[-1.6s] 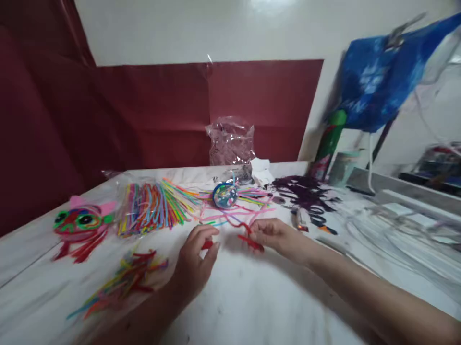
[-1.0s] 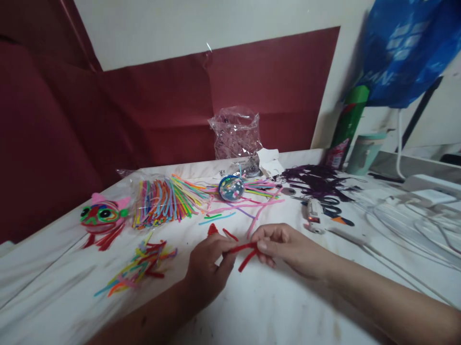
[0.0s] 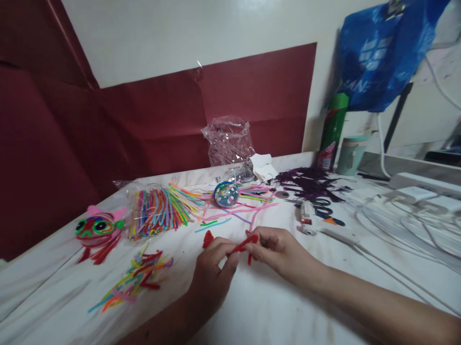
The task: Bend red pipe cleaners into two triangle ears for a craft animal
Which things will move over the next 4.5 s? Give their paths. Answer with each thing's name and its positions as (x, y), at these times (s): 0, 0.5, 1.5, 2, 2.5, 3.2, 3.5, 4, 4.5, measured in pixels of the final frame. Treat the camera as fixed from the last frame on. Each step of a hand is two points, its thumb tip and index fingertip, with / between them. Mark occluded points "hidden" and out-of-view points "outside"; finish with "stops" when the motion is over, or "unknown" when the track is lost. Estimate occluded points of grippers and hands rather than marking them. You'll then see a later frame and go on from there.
long red pipe cleaner: (247, 241) (238, 248) (229, 249) (232, 246) (236, 253) (244, 254) (245, 255) stops
left hand: (239, 256)/(245, 258) (233, 251)/(233, 269) (236, 255)/(236, 262) (232, 248)/(231, 248) (231, 244)/(227, 235) (240, 260)/(239, 271) (240, 259)/(240, 268) (245, 261)/(243, 265) (251, 275)/(241, 274)
right hand: (245, 245)/(251, 257) (244, 255)/(240, 249) (243, 250)/(243, 259) (244, 244)/(244, 246) (246, 239)/(247, 246) (246, 241)/(247, 245) (248, 238)/(248, 242) (246, 237)/(251, 241) (244, 242)/(248, 246)

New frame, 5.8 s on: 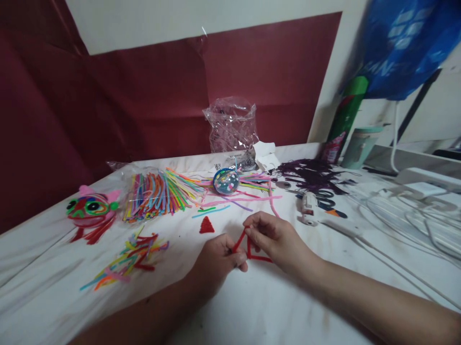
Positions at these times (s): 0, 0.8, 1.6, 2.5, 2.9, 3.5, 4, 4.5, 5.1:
long red pipe cleaner: (246, 245) (247, 247) (245, 248) (240, 237) (241, 236) (240, 235) (236, 263) (233, 253) (235, 246)
left hand: (245, 257)/(238, 259) (244, 261)/(238, 254) (243, 261)/(238, 254) (232, 238)/(232, 250) (234, 235)/(232, 245) (226, 229)/(228, 237) (235, 240)/(228, 248) (225, 233)/(223, 242) (230, 236)/(227, 245)
right hand: (245, 230)/(246, 230) (250, 232)/(247, 232) (251, 232)/(248, 234) (237, 239)/(245, 253) (241, 232)/(248, 246) (238, 233)/(250, 249) (239, 260)/(256, 273) (240, 247)/(245, 259) (242, 245)/(244, 255)

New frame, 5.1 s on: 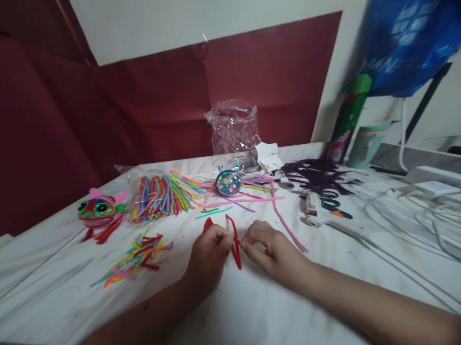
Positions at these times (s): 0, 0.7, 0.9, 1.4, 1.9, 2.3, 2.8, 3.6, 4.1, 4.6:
long red pipe cleaner: (236, 245) (237, 252) (239, 247) (238, 251) (239, 245) (236, 244) (240, 245) (228, 232) (230, 245) (238, 242)
left hand: (231, 236)/(228, 245) (229, 233)/(226, 242) (232, 236)/(231, 241) (239, 243)/(235, 245) (245, 249)/(235, 255) (243, 254)/(242, 232) (250, 249)/(247, 256) (231, 230)/(232, 232) (223, 222)/(225, 223) (216, 232)/(209, 221)
right hand: (243, 245)/(245, 254) (241, 244)/(244, 259) (246, 242)/(248, 255) (244, 246)/(245, 254) (245, 248)/(238, 247) (250, 241)/(251, 249) (251, 237)/(249, 245) (249, 242)/(239, 238) (246, 242)/(245, 250) (253, 238)/(248, 241)

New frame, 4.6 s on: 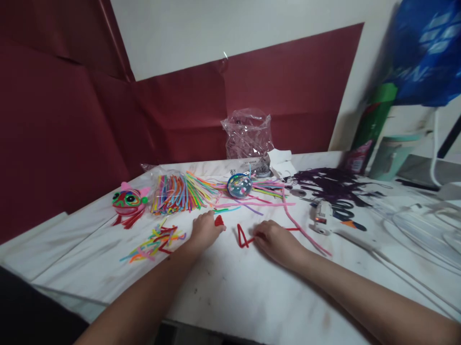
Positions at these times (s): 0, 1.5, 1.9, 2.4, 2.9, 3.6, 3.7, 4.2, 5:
long red pipe cleaner: (244, 240) (244, 224) (244, 225) (242, 231) (242, 231) (243, 230) (243, 230) (245, 232) (249, 234)
red pipe cleaner triangle ear: (219, 221) (227, 219) (227, 221) (236, 226) (235, 225) (238, 221) (238, 221) (238, 224) (238, 220)
left hand: (224, 229)/(218, 218) (232, 219)/(231, 222) (232, 223)/(230, 223) (238, 226)/(241, 229) (237, 236)/(243, 230) (243, 229)/(245, 229) (244, 230)/(246, 229) (239, 238)/(246, 227) (240, 240)/(237, 249)

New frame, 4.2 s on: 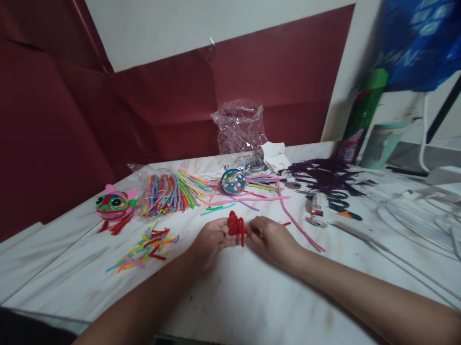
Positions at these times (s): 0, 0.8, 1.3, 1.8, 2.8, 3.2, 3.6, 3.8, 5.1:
long red pipe cleaner: (241, 231) (245, 232) (235, 225) (232, 231) (234, 240) (237, 246) (244, 237) stops
left hand: (235, 238)/(242, 226) (236, 240)/(233, 250) (230, 228)/(226, 235) (233, 230)/(237, 230) (228, 240)/(232, 240) (238, 246)/(234, 247) (245, 242)/(239, 247) (247, 240)/(240, 246) (246, 243)/(239, 236)
right hand: (253, 233)/(251, 238) (251, 235)/(251, 240) (254, 230)/(250, 235) (254, 238)/(251, 246) (246, 244)/(247, 253) (242, 248)/(242, 253) (245, 231)/(251, 238) (246, 229)/(254, 236) (244, 225)/(249, 231)

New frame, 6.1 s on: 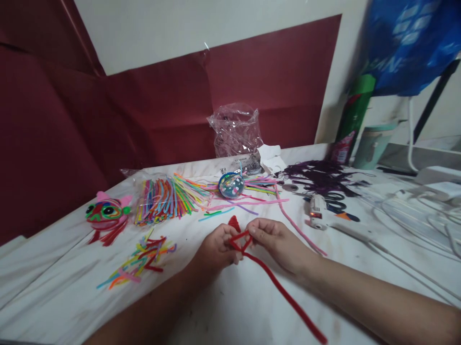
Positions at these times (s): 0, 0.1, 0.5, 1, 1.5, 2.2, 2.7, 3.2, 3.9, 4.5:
long red pipe cleaner: (243, 248) (244, 249) (240, 240) (240, 238) (240, 229) (237, 232) (234, 234) (229, 230) (234, 233) (235, 231)
left hand: (245, 258)/(236, 241) (246, 258)/(236, 241) (240, 249)/(231, 233) (240, 255)/(233, 238) (236, 240)/(230, 230) (233, 234)/(233, 248) (228, 230)/(228, 241) (226, 227)/(225, 237) (231, 231)/(230, 242) (233, 235)/(233, 247)
right hand: (248, 228)/(250, 238) (246, 229)/(249, 238) (249, 222)/(250, 229) (241, 251)/(240, 253) (242, 239)/(250, 248) (237, 247)/(233, 252) (240, 242)/(239, 252) (243, 247)/(244, 247) (246, 247)/(243, 253) (240, 239)/(241, 255)

